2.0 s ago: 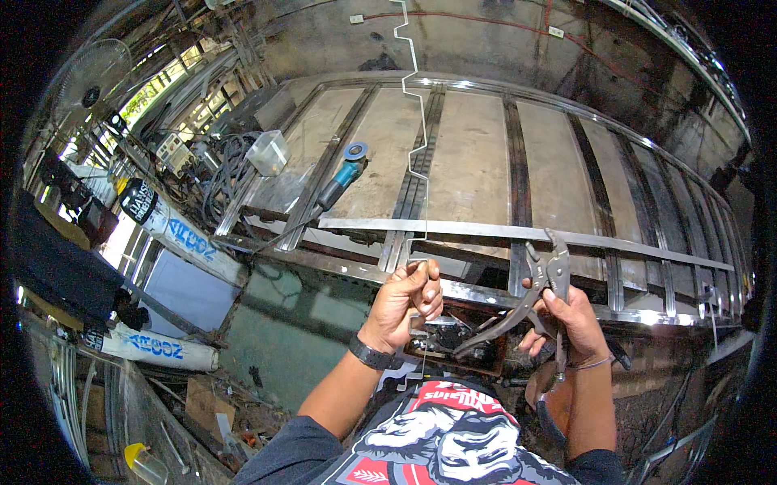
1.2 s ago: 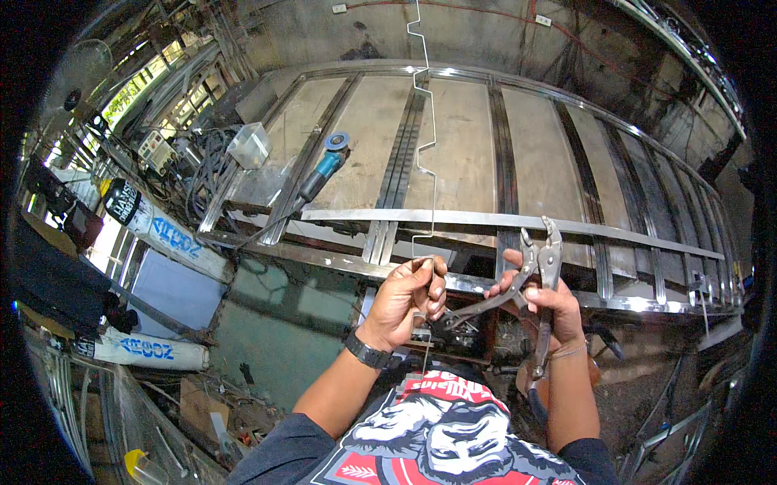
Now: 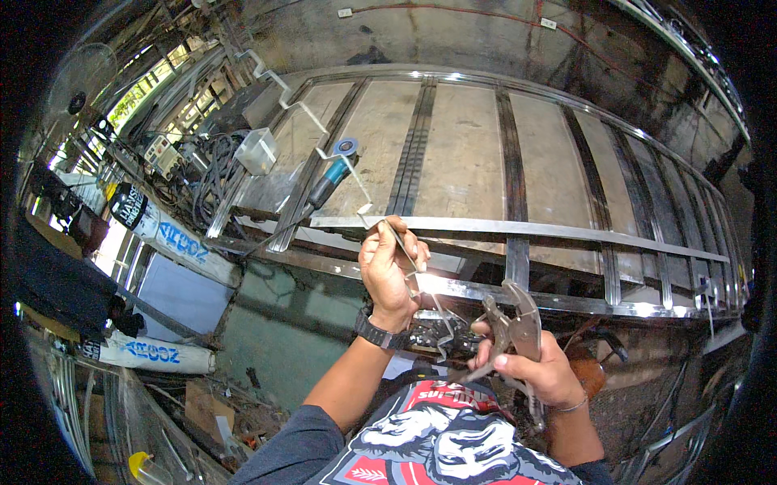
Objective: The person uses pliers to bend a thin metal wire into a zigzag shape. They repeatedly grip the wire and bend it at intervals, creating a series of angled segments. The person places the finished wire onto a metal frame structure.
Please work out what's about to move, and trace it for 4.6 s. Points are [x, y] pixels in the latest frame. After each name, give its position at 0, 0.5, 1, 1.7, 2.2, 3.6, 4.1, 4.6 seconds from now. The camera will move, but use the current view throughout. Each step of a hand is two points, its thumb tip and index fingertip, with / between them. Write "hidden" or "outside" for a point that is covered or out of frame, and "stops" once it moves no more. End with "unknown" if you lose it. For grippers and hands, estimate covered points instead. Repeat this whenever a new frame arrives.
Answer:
zigzag metal strip: [358, 179] [346, 163] [331, 166] [335, 161] [343, 154] [318, 163] [309, 139] [332, 83]
steel locking pliers: [520, 339] [470, 339] [461, 333] [459, 338] [456, 340] [456, 334] [473, 336] [596, 344]
left hand: [380, 223]/[402, 227] [384, 217]/[407, 220] [380, 223]/[402, 225] [374, 224]/[398, 233] [383, 224]/[407, 236] [356, 215]/[382, 225] [385, 225]/[404, 234] [399, 214]/[416, 228]
right hand: [495, 363]/[478, 332] [463, 354]/[433, 340] [449, 348]/[420, 326] [439, 351]/[417, 335] [436, 351]/[412, 339] [451, 346]/[448, 356] [469, 357]/[470, 335] [627, 312]/[589, 281]

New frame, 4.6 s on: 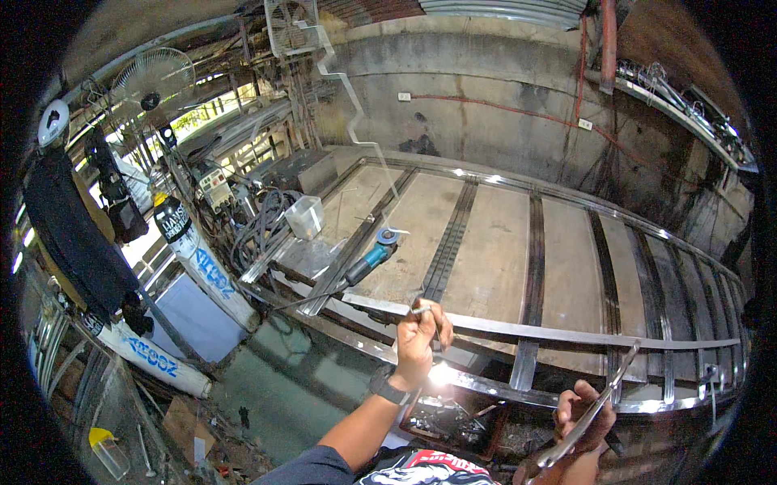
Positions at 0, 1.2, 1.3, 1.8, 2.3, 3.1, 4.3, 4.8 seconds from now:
zigzag metal strip: [391, 194] [602, 280] [603, 283] [610, 315] [579, 351] [523, 339] [537, 352] [519, 328]
steel locking pliers: [577, 430] [592, 374] [590, 379] [572, 397] [542, 412] [518, 428] [495, 425] [493, 425]
left hand: [426, 312]/[438, 324] [521, 386]/[515, 384] [516, 388]/[511, 384] [526, 372]/[539, 365] [496, 385]/[508, 370] [451, 389]/[454, 399] [454, 402]/[456, 409] [453, 386]/[464, 379]
right hand: [608, 403]/[577, 378] [593, 388]/[556, 393] [591, 393]/[558, 397] [575, 412]/[552, 408] [540, 416]/[518, 417] [514, 438]/[510, 439] [474, 441]/[478, 442] [474, 445]/[474, 438]

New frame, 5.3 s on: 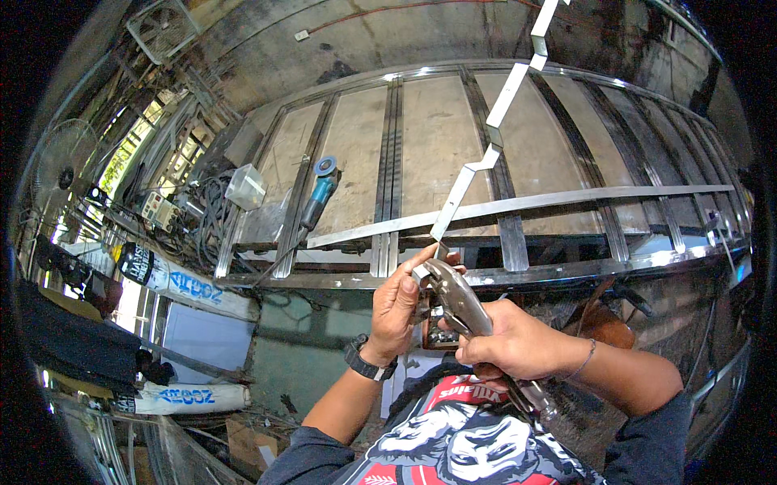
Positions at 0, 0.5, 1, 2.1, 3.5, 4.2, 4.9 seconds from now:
zigzag metal strip: [459, 194] [443, 183] [432, 186] [367, 173] [406, 177] [420, 195] [417, 196]
steel locking pliers: [471, 321] [464, 312] [459, 290] [483, 314] [448, 295] [451, 315] [453, 315]
left hand: [411, 281]/[434, 244] [400, 268]/[428, 254] [387, 258]/[403, 280] [349, 238]/[388, 219] [372, 251]/[410, 239] [372, 264]/[411, 254] [375, 265]/[412, 257]
right hand: [460, 356]/[451, 345] [446, 336]/[451, 337] [445, 309]/[464, 303] [504, 346]/[450, 313] [441, 322]/[424, 314] [436, 345]/[418, 330] [432, 334]/[428, 324]

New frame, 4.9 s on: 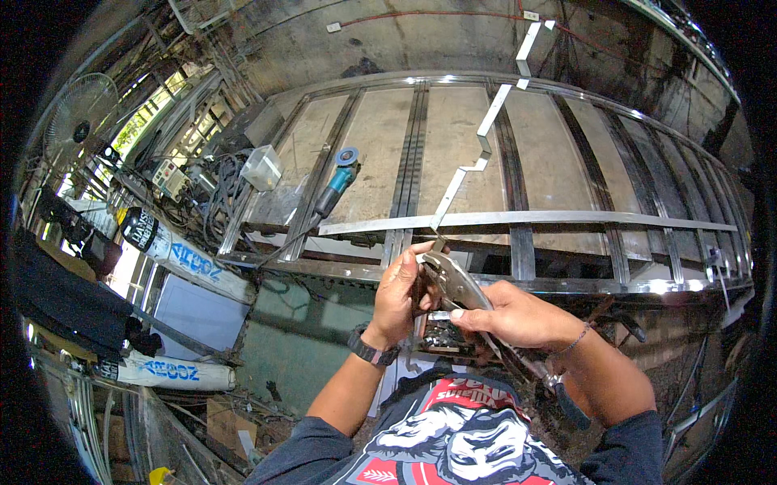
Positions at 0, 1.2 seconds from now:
zigzag metal strip: [452, 189] [395, 164]
steel locking pliers: [474, 306] [515, 297]
left hand: [402, 250]/[437, 248] [360, 227]/[400, 221]
right hand: [453, 321]/[448, 314] [523, 303]/[493, 286]

